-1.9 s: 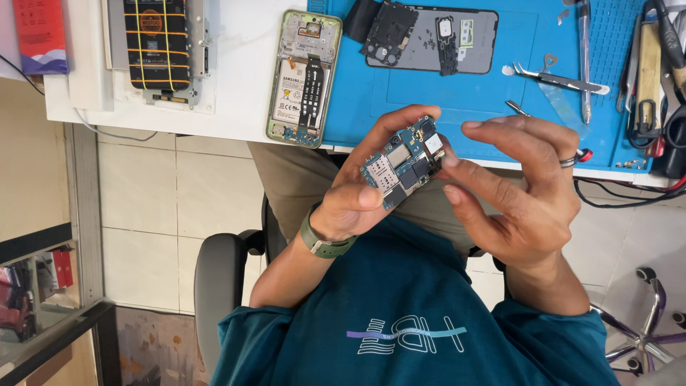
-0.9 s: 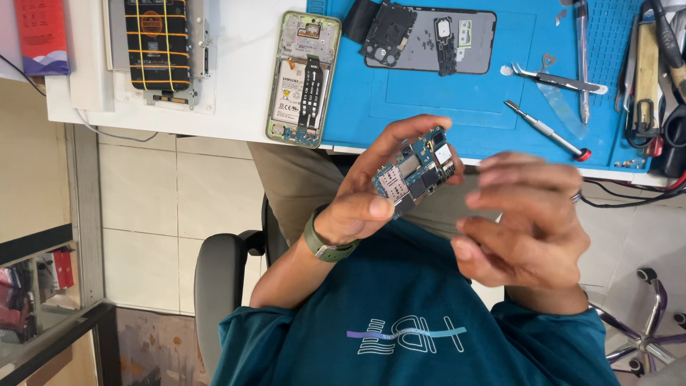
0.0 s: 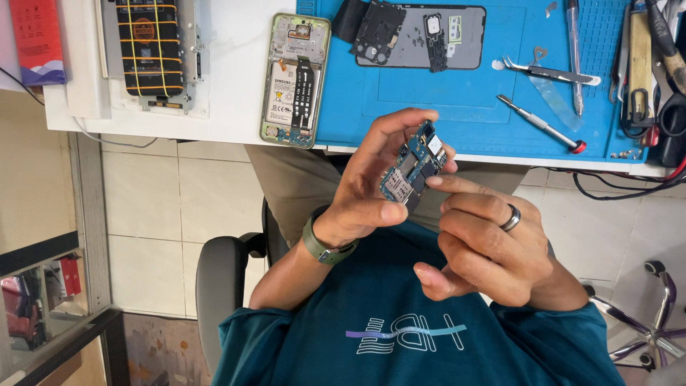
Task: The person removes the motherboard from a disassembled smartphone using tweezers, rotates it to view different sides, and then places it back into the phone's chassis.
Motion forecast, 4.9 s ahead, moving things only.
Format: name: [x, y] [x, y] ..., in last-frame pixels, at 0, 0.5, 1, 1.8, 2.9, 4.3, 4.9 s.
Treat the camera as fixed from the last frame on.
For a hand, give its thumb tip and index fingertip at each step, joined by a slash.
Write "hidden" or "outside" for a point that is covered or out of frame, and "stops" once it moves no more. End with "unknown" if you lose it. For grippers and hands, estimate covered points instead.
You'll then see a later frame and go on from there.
blue phone motherboard: [414, 168] [431, 204] [446, 269] [430, 273] [439, 274] [442, 269] [444, 244]
left hand: [401, 217]/[428, 124] [436, 269]/[437, 156] [469, 323]/[417, 242] [460, 276]/[382, 283] [387, 295]/[392, 296] [391, 280]/[396, 276] [380, 209]/[491, 168]
right hand: [420, 275]/[453, 251] [484, 297]/[483, 256] [490, 310]/[451, 201] [489, 273]/[448, 212] [492, 256]/[442, 234] [499, 258]/[450, 235] [478, 311]/[517, 216]

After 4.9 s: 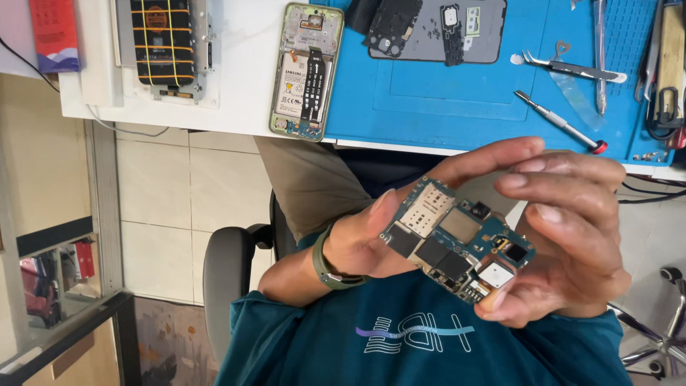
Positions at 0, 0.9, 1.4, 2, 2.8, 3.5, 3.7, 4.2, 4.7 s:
blue phone motherboard: [456, 242] [475, 279] [504, 266] [551, 250] [541, 252] [542, 251] [542, 254] [533, 281] [528, 282]
left hand: [391, 205]/[507, 165] [462, 215]/[516, 263] [459, 186]/[519, 230] [514, 325]/[466, 207] [549, 355]/[445, 213] [544, 354]/[456, 214] [537, 353]/[456, 216] [511, 354]/[450, 239] [506, 349]/[451, 248]
right hand: [488, 312]/[533, 216] [495, 346]/[532, 244] [488, 328]/[566, 230] [599, 345]/[617, 204] [597, 293]/[590, 193] [587, 305]/[584, 194] [580, 301]/[587, 196] [537, 325]/[603, 264] [534, 335]/[600, 270]

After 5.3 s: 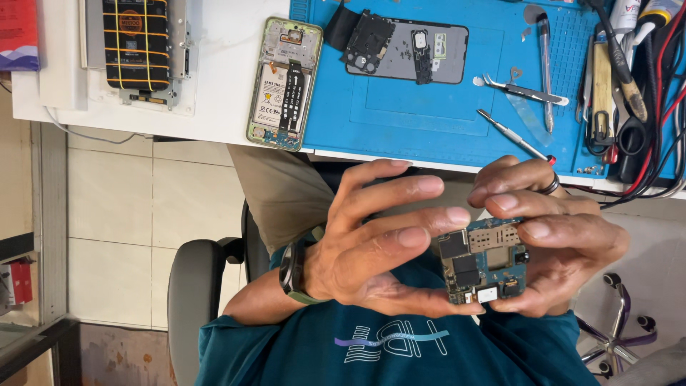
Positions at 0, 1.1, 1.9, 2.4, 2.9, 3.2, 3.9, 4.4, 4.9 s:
blue phone motherboard: [483, 261] [480, 236] [478, 228] [461, 188] [461, 177] [461, 159] [486, 110] [515, 100] [567, 101]
green phone chassis with battery: [285, 84] [285, 84] [285, 84] [285, 84] [285, 84] [285, 84] [284, 82] [340, 129] [404, 166]
left hand: [473, 321]/[420, 238] [460, 292]/[433, 216] [457, 287]/[430, 203] [407, 214]/[444, 158] [412, 191]/[462, 176] [395, 183]/[421, 145] [312, 125]/[250, 74] [324, 178]/[328, 117] [378, 179]/[377, 154]
right hand: [494, 308]/[530, 238] [488, 294]/[526, 212] [486, 286]/[527, 200] [526, 197]/[525, 146] [500, 168]/[507, 155] [508, 155]/[513, 151] [534, 120]/[542, 112] [568, 115]/[576, 109] [623, 129]/[623, 116]

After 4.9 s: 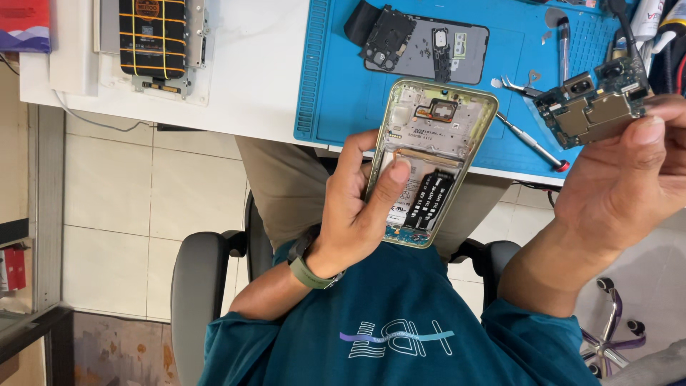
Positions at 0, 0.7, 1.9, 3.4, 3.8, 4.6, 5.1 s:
blue phone motherboard: [593, 104] [492, 156] [480, 155] [464, 152] [452, 146] [448, 139] [432, 133]
green phone chassis with battery: [428, 163] [466, 190] [465, 186] [453, 186] [443, 181] [437, 178] [421, 172]
left hand: [401, 175]/[398, 150] [424, 200]/[426, 178] [422, 196]/[421, 172] [413, 197]/[411, 171] [406, 193]/[406, 167] [410, 190]/[402, 167] [399, 185]/[393, 163]
right hand: [650, 133]/[649, 121] [549, 161]/[554, 149] [530, 156]/[535, 151] [509, 151]/[521, 141] [452, 180]/[491, 141] [446, 173]/[476, 135] [431, 161]/[463, 124]

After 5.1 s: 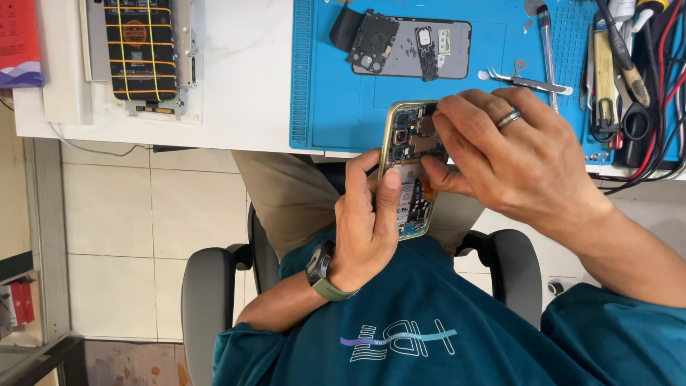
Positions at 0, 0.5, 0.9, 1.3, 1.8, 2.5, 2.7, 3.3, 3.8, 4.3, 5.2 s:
blue phone motherboard: [420, 133] [417, 131] [419, 127] [425, 126] [428, 126] [431, 132] [432, 139] [431, 142] [439, 145] [437, 145] [430, 159]
green phone chassis with battery: [413, 172] [412, 168] [413, 165] [420, 166] [427, 167] [436, 177] [434, 181] [432, 180] [436, 184] [430, 182] [424, 186]
left hand: [393, 186]/[386, 164] [389, 183]/[383, 161] [409, 186]/[390, 154] [411, 184]/[395, 157] [413, 187]/[400, 154] [429, 210]/[411, 156] [427, 201]/[413, 162] [422, 199]/[413, 164] [411, 198]/[415, 158] [402, 193]/[416, 161] [395, 216]/[403, 171]
right hand: [422, 160]/[450, 121] [427, 155]/[442, 113] [422, 153]/[442, 109] [433, 150]/[447, 107] [422, 175]/[451, 131] [429, 171]/[454, 127] [424, 182]/[445, 144] [424, 181]/[466, 134] [431, 201]/[462, 120] [419, 183]/[455, 140] [417, 206]/[461, 189]

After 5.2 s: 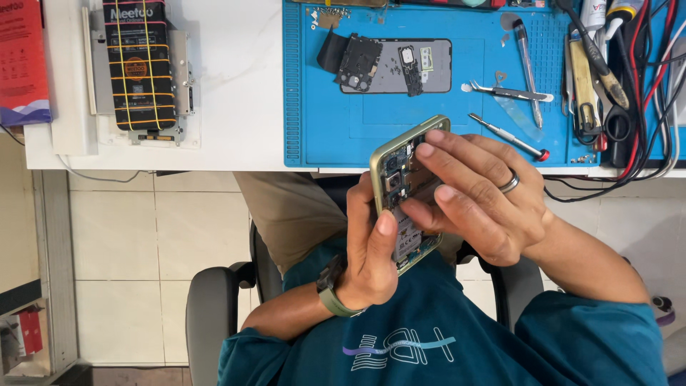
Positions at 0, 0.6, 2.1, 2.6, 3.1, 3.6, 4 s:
blue phone motherboard: [412, 172] [421, 172] [414, 166] [416, 170] [420, 177] [428, 183] [422, 178]
left hand: [385, 228]/[391, 183] [383, 225]/[392, 181] [386, 226]/[396, 184] [383, 226]/[398, 190] [384, 233]/[398, 198] [386, 236]/[399, 195] [387, 233]/[401, 189]
right hand: [404, 217]/[442, 198] [423, 224]/[453, 192] [416, 201]/[450, 180] [419, 204]/[454, 181] [427, 222]/[464, 197] [433, 224]/[481, 182] [424, 214]/[469, 181]

